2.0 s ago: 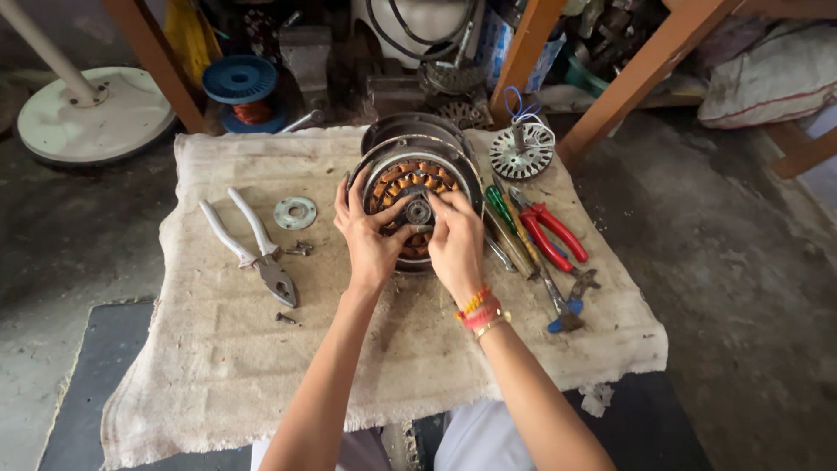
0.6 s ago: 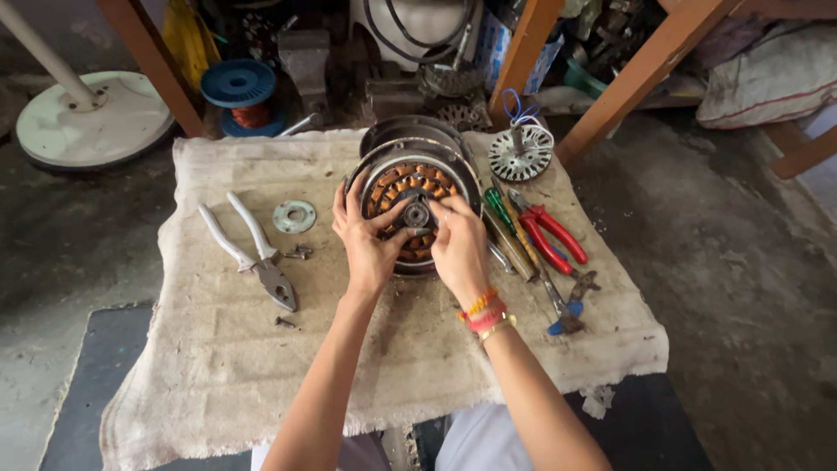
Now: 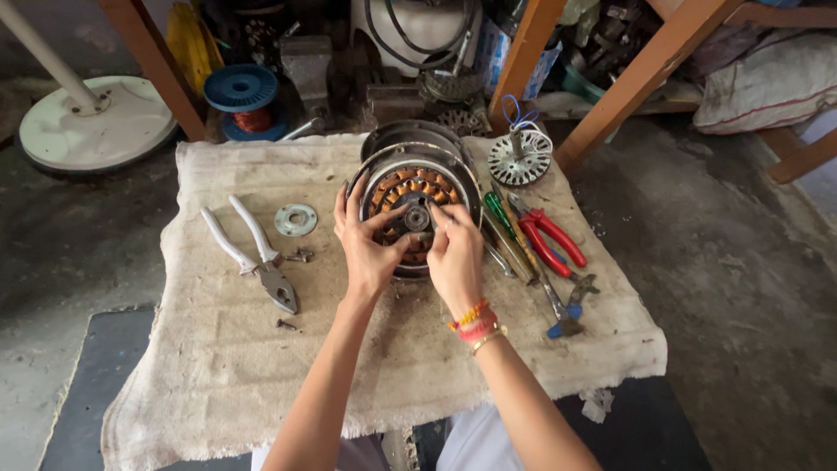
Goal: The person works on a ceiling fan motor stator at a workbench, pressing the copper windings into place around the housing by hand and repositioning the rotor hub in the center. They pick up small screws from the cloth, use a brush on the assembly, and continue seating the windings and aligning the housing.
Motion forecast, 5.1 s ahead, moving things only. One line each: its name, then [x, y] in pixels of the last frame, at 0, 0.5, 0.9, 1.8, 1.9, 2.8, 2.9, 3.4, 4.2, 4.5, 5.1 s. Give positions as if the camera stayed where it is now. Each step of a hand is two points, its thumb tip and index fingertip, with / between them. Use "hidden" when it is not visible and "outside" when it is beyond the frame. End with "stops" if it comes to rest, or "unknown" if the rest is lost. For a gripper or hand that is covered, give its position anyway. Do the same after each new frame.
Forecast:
fan motor housing with copper windings: [415, 211] [414, 210] [416, 209] [413, 211] [414, 210] [415, 210] [414, 209] [416, 210] [428, 205] stops
small piece of sandpaper: [429, 209] [426, 206] [428, 211] [425, 204] [432, 221] [431, 214] [430, 247] [435, 202] [434, 211] [434, 209] [442, 206]
left hand: [413, 241]/[405, 209] [417, 237]/[411, 201] [417, 237]/[412, 202] [415, 240]/[409, 204] [415, 238]/[408, 204] [415, 240]/[406, 205] [418, 238]/[406, 204] [373, 238]/[314, 202] [374, 224]/[369, 197] stops

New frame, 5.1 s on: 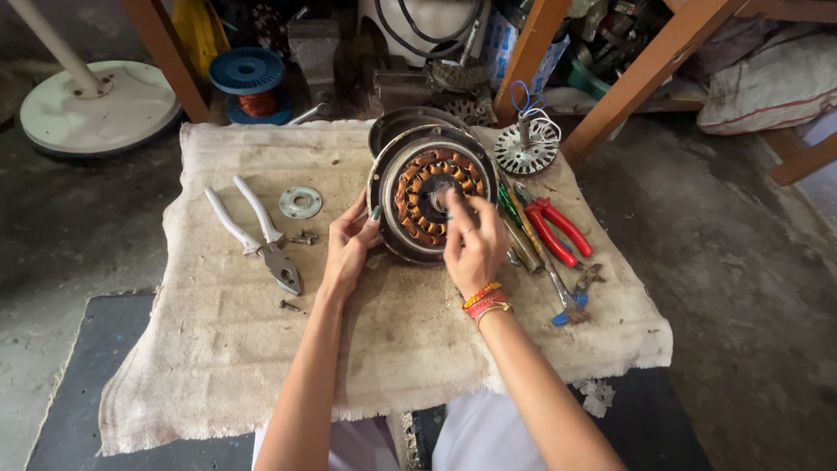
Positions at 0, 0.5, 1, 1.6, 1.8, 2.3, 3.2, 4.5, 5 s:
yellow-handled brush: [540, 245] [540, 245] [540, 245] [540, 245] [540, 245] [540, 245] [551, 240] [478, 275] [460, 280]
small piece of sandpaper: [446, 198] [432, 200] [425, 199] [423, 199] [459, 187] [457, 190] hidden hidden hidden
left hand: [377, 218]/[372, 187] [375, 218]/[370, 186] [373, 215]/[367, 184] [369, 215]/[363, 183] [369, 215]/[363, 184] [369, 214]/[364, 185] [372, 218]/[367, 186] [395, 235]/[392, 177] [397, 237]/[393, 179]
right hand: [454, 219]/[449, 190] [446, 221]/[437, 195] [439, 219]/[432, 193] [439, 223]/[430, 196] [466, 215]/[466, 182] [467, 215]/[468, 185] [539, 245]/[557, 244] [463, 234]/[464, 218] [453, 254]/[453, 237]

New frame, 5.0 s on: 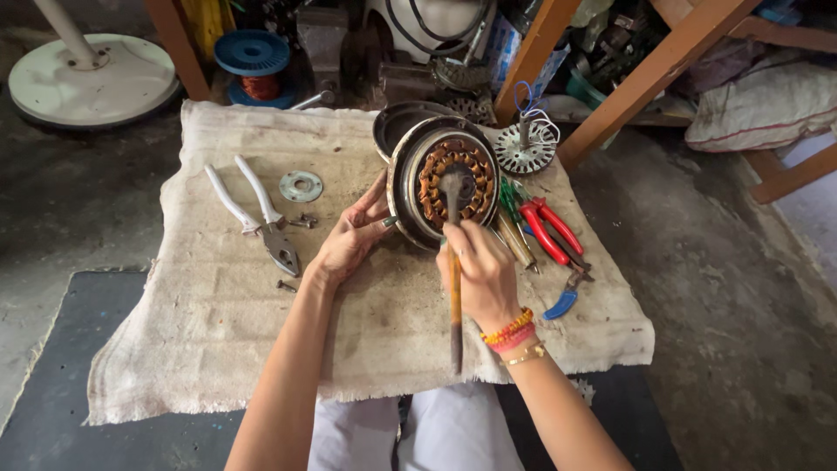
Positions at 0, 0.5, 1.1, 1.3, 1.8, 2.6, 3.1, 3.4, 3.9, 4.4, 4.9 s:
fan motor housing with copper windings: [443, 183] [443, 182] [441, 182] [440, 184] [439, 184] [431, 185] [426, 184] [424, 184] [427, 184] [411, 183] [401, 182]
yellow-handled brush: [455, 272] [476, 280] [562, 259] [568, 232] [554, 249] [558, 278] [544, 271] [583, 236] [563, 259] [572, 253] [572, 249]
left hand: [392, 229]/[391, 173] [390, 231]/[389, 172] [389, 228]/[385, 174] [391, 224]/[381, 176] [386, 208]/[379, 183] [378, 208]/[376, 200] [370, 213]/[368, 192] [368, 213]/[370, 192] [372, 206]/[371, 196] [349, 183]/[353, 181] [333, 189]/[332, 174]
right hand: [447, 248]/[449, 231] [464, 250]/[458, 238] [531, 234]/[521, 224] [533, 213]/[522, 207] [522, 230]/[510, 225] [513, 245]/[503, 239] [508, 251]/[495, 255] [546, 231]/[533, 245] [535, 226]/[531, 212] [553, 239]/[550, 216] [548, 243]/[540, 231]

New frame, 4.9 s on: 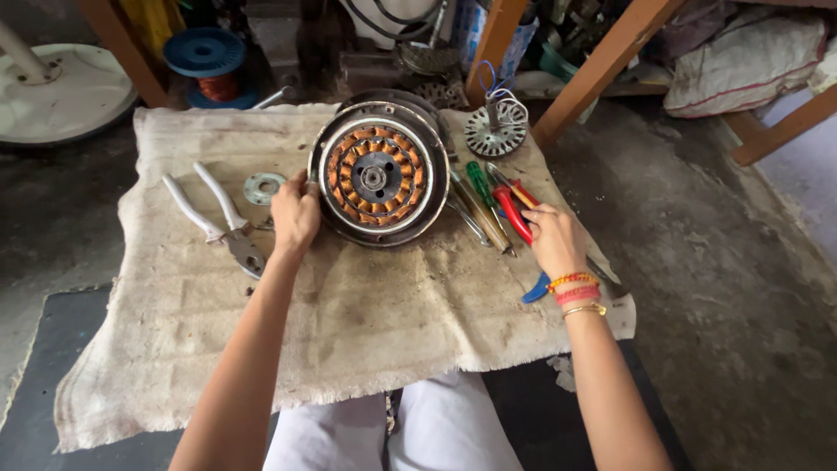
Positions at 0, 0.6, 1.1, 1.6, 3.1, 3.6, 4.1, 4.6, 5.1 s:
fan motor housing with copper windings: [379, 174] [382, 173] [381, 174] [384, 178] [394, 181] [397, 182] stops
small piece of sandpaper: hidden hidden [447, 187] [451, 180] [464, 182] [464, 196] [499, 190] [473, 186] [454, 229]
left hand: [311, 186]/[308, 171] [315, 186]/[313, 165] [314, 186]/[313, 167] [316, 187]/[314, 165] [334, 194]/[323, 172] [336, 194]/[327, 172] stops
right hand: [532, 223]/[523, 212] [547, 207]/[541, 199] [452, 186]/[455, 163] [449, 187]/[448, 176] [465, 190]/[464, 185] [465, 194]/[462, 188] [504, 185]/[504, 171] [484, 205]/[461, 187] [456, 237]/[456, 234]

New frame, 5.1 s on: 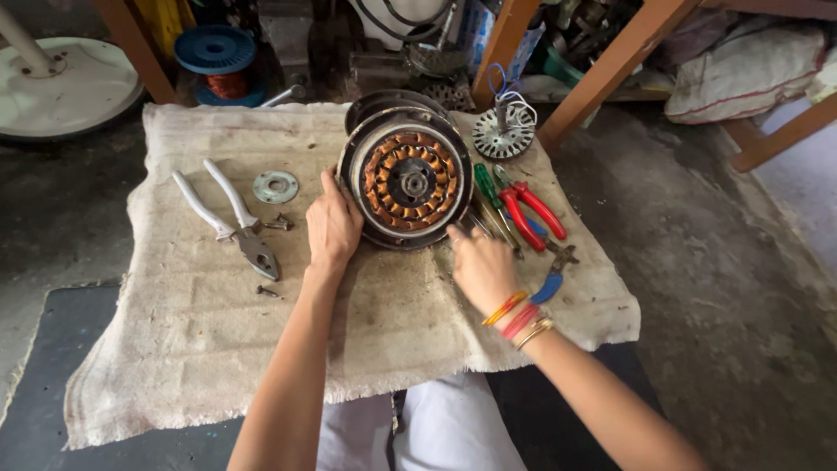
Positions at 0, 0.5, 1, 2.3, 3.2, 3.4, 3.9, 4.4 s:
fan motor housing with copper windings: [405, 179] [405, 179] [402, 181] [403, 178] [405, 174] [405, 172] [399, 164] [396, 163]
small piece of sandpaper: [456, 230] hidden hidden [435, 250] [415, 245] [434, 242] [401, 235] [402, 227]
right hand: [459, 238]/[458, 235] [477, 230]/[469, 220] [483, 212]/[467, 208] [455, 255]/[436, 233] [432, 257]/[422, 244] [438, 247]/[435, 234] [408, 231]/[414, 239] [406, 226]/[411, 232]

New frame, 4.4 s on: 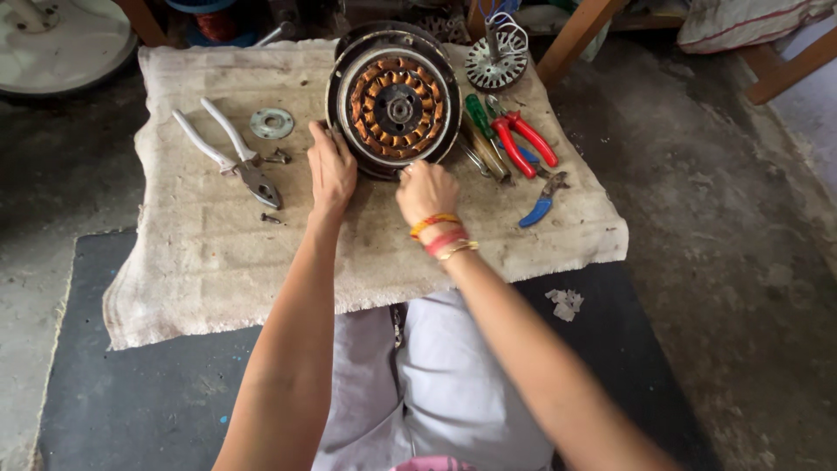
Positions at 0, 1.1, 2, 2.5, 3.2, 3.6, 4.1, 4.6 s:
right hand: [406, 170]/[412, 176] [438, 164]/[439, 170] [427, 177]/[422, 178] [416, 175]/[415, 179] [425, 178]/[428, 177] [428, 178]/[433, 177] [418, 175]/[420, 175] [418, 176]/[416, 175]

